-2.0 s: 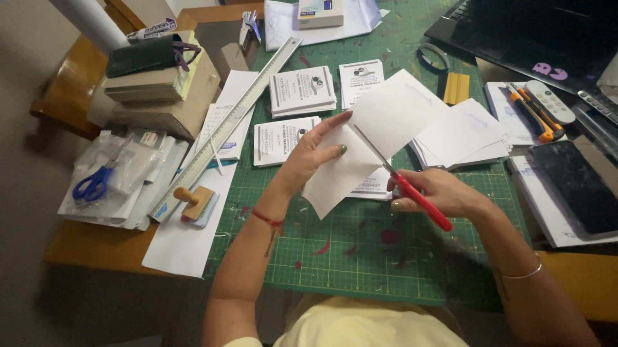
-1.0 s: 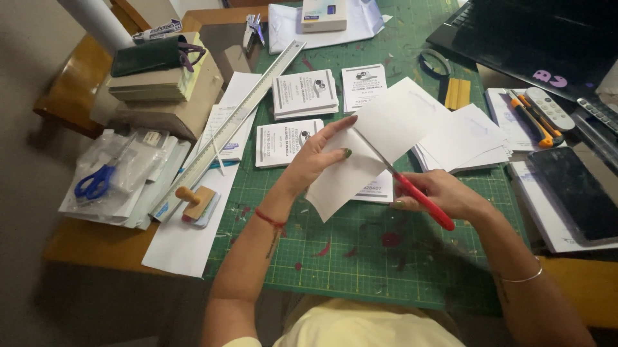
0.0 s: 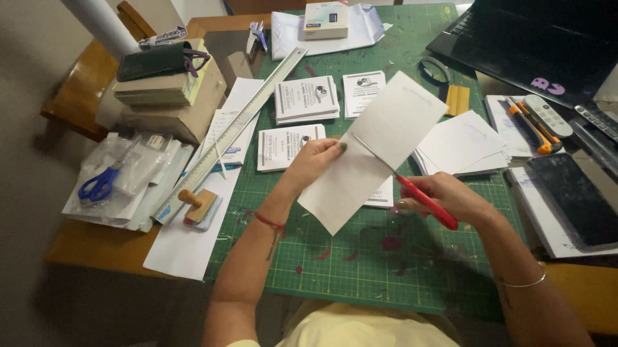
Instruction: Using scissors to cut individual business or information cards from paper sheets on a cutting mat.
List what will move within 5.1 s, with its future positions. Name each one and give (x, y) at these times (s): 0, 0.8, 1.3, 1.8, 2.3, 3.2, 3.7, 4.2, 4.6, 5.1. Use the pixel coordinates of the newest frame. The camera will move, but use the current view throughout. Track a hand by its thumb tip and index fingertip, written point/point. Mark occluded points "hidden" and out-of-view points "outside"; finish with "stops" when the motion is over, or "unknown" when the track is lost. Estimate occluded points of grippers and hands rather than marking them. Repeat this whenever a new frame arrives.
red-handled scissors: (405, 182) (405, 186) (402, 185) (402, 183) (402, 184) (411, 172) (455, 144) (474, 139) (427, 164) (435, 155)
folded white printed sheet: (373, 154) (356, 180) (358, 184) (358, 184) (355, 184) (348, 182) (374, 161) (394, 162) (378, 175) (382, 179)
left hand: (344, 146)/(353, 153) (353, 156)/(358, 164) (360, 161)/(363, 170) (360, 158)/(363, 168) (356, 160)/(360, 168) (344, 155)/(349, 157) (353, 146)/(360, 147) (362, 156)/(370, 158) (358, 146)/(363, 143) (365, 149)/(371, 136)
right hand: (402, 202)/(404, 204) (399, 205)/(401, 205) (396, 203)/(399, 205) (396, 203)/(401, 208) (400, 201)/(404, 206) (408, 194)/(407, 201) (420, 158)/(417, 152) (427, 150)/(430, 138) (396, 180)/(398, 164) (405, 169)/(409, 151)

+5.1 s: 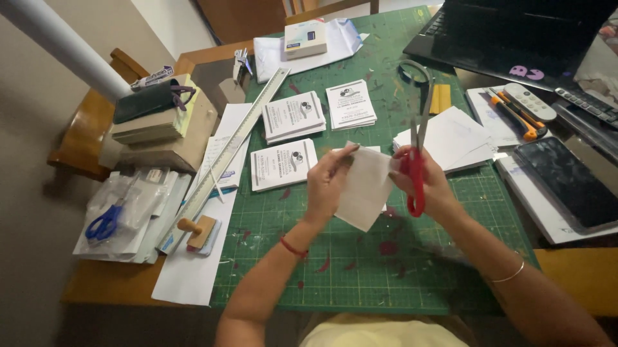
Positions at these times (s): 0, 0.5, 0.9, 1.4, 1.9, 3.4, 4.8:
red-handled scissors: (416, 156) (473, 129) (601, 117) (587, 118) (531, 118) (454, 134) (439, 143)
folded white printed sheet: (364, 187) (404, 159) (458, 81) (456, 136) (438, 138) stops
left hand: (349, 158)/(353, 146) (375, 182)/(367, 147) (398, 102)/(408, 93) (413, 136)/(411, 121) (364, 210)/(365, 167) (368, 191)/(370, 171) (370, 193)/(366, 162)
right hand: (389, 174)/(391, 155) (435, 144)/(443, 126) (578, 106)/(570, 90) (541, 107)/(562, 97) (488, 117)/(507, 100) (425, 145)/(431, 133) (414, 155)/(418, 141)

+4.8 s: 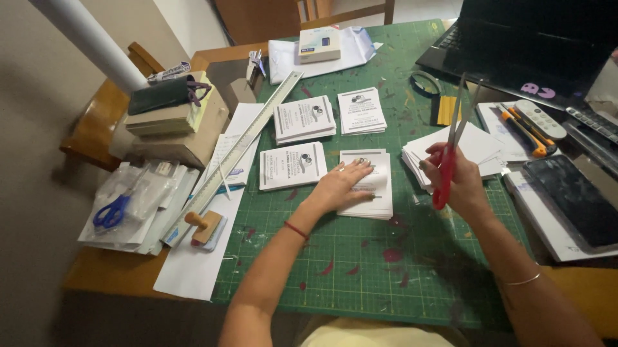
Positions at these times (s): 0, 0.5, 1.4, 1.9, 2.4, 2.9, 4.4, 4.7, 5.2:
red-handled scissors: (449, 154) (434, 164) (415, 184) (447, 166) (446, 176) (413, 197) (400, 195) stops
folded white printed sheet: (368, 183) (379, 178) (386, 205) (374, 208) (341, 157) (359, 150) (372, 162) stops
left hand: (376, 200)/(373, 168) (364, 163)/(364, 152) (359, 175)/(363, 169) (369, 187)/(376, 179) (321, 140)/(328, 127) (338, 158)/(337, 123) (345, 169)/(349, 135) stops
right hand: (423, 164)/(428, 151) (402, 178)/(414, 156) (397, 205)/(390, 189) (426, 183)/(422, 162) (429, 173)/(427, 165) (401, 217)/(403, 211) (393, 220)/(398, 213) stops

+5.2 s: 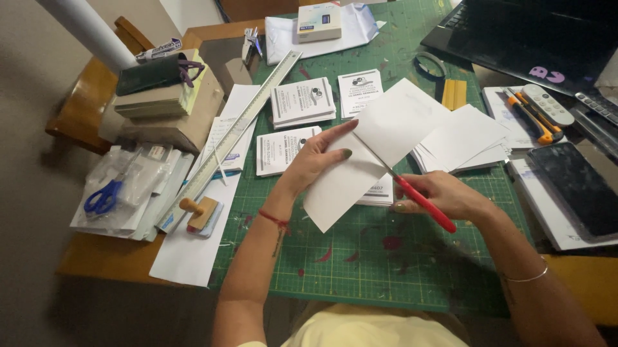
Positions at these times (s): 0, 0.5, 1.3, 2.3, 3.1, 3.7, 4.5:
folded white printed sheet: (375, 151) (375, 151) (370, 153) (356, 178) (356, 184) (355, 190) (347, 196)
left hand: (347, 155)/(352, 120) (347, 155)/(352, 121) (349, 140)/(354, 149) (357, 150)/(360, 160) (359, 163)/(350, 132) (355, 162)/(359, 133) (354, 168)/(361, 144)

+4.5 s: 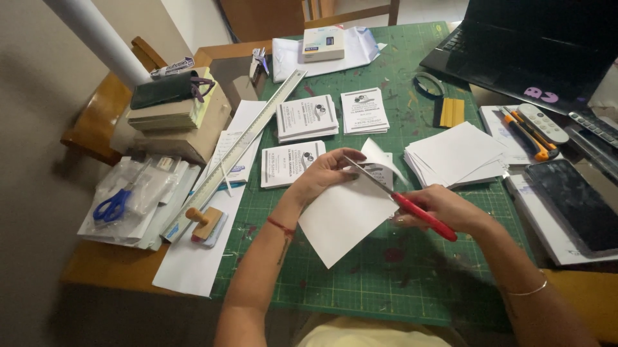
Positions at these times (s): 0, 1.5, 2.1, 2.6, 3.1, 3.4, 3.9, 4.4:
red-handled scissors: (399, 199) (466, 154) (403, 182) (425, 168) (494, 150) (603, 156) (604, 154) (516, 143)
folded white printed sheet: (350, 207) (370, 195) (382, 191) (385, 187) (428, 155) (440, 106) (472, 153) (467, 151)
left hand: (357, 181)/(363, 158) (357, 165)/(363, 150) (358, 158)/(366, 148) (368, 169)/(369, 143) (394, 172)/(399, 163) (400, 115)/(404, 111) (436, 144)/(436, 134) (471, 142)/(453, 121)
right hand: (399, 218)/(402, 219) (433, 168)/(455, 142) (404, 203)/(398, 168) (409, 177)/(420, 152) (458, 153)/(486, 139) (562, 126)/(584, 121) (555, 124)/(590, 120) (494, 142)/(511, 141)

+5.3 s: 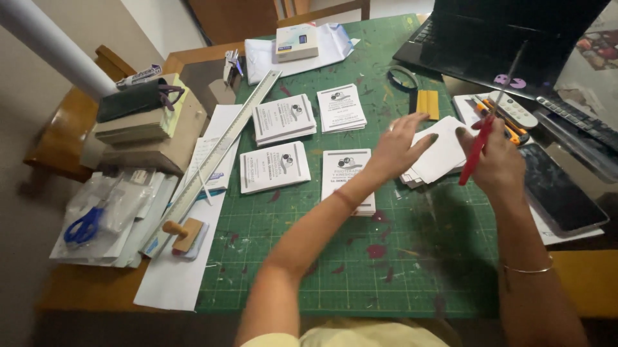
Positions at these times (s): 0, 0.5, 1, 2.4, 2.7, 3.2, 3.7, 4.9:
red-handled scissors: (486, 127) (461, 133) (445, 139) (376, 189) (371, 200) (388, 185) (428, 158) (379, 195)
folded white printed sheet: (439, 147) (420, 149) stops
folded white printed sheet: (345, 176) (345, 176) (347, 181) (354, 180) (349, 189) (346, 191) (337, 183) (338, 165)
loose pile of blank white cards: (435, 153) (418, 154) stops
left hand: (436, 137)/(426, 115) outside/(516, 340) (358, 201)/(356, 165) (337, 165)/(343, 156) (344, 171)/(339, 158) (331, 179)/(345, 162) (305, 175)/(330, 166) (304, 172)/(315, 138)
right hand: (462, 131)/(482, 128) (434, 137)/(450, 134) (423, 148)/(437, 138) (376, 198)/(368, 182) (378, 210)/(364, 192) (383, 202)/(373, 181) (406, 163)/(410, 148) (376, 217)/(379, 209)

